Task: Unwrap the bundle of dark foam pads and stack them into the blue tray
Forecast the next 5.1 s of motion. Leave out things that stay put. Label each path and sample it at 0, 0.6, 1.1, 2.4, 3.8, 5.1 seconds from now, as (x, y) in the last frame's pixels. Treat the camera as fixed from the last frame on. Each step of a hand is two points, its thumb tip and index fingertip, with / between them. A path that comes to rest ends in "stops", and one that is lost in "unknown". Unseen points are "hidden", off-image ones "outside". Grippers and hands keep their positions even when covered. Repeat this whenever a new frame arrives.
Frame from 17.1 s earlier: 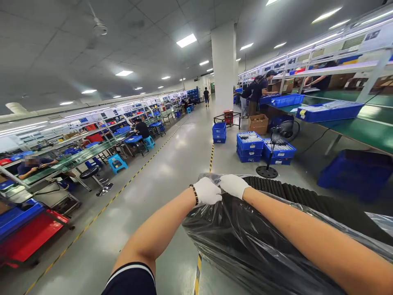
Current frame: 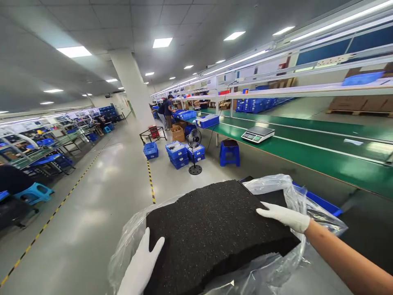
left hand: (154, 250)/(156, 234) (150, 263)/(167, 243) (153, 263)/(167, 243) (144, 268)/(160, 248) (158, 261)/(156, 242) unknown
right hand: (253, 214)/(246, 211) (262, 208)/(252, 204) (258, 210)/(255, 210) (253, 217)/(251, 216) (250, 221)/(242, 218) (241, 226)/(232, 222)

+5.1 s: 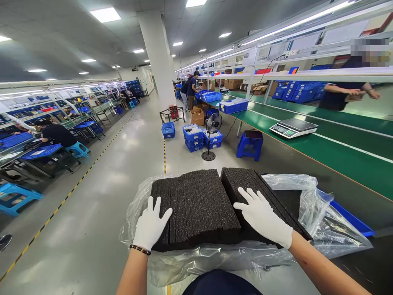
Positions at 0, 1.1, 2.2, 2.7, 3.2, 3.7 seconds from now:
stack of dark foam pads: (212, 206) (222, 206) stops
right hand: (242, 209)/(233, 204) (232, 209)/(227, 201) (213, 211)/(217, 211) (211, 211)/(215, 211) (219, 208)/(213, 200) (209, 210)/(211, 208)

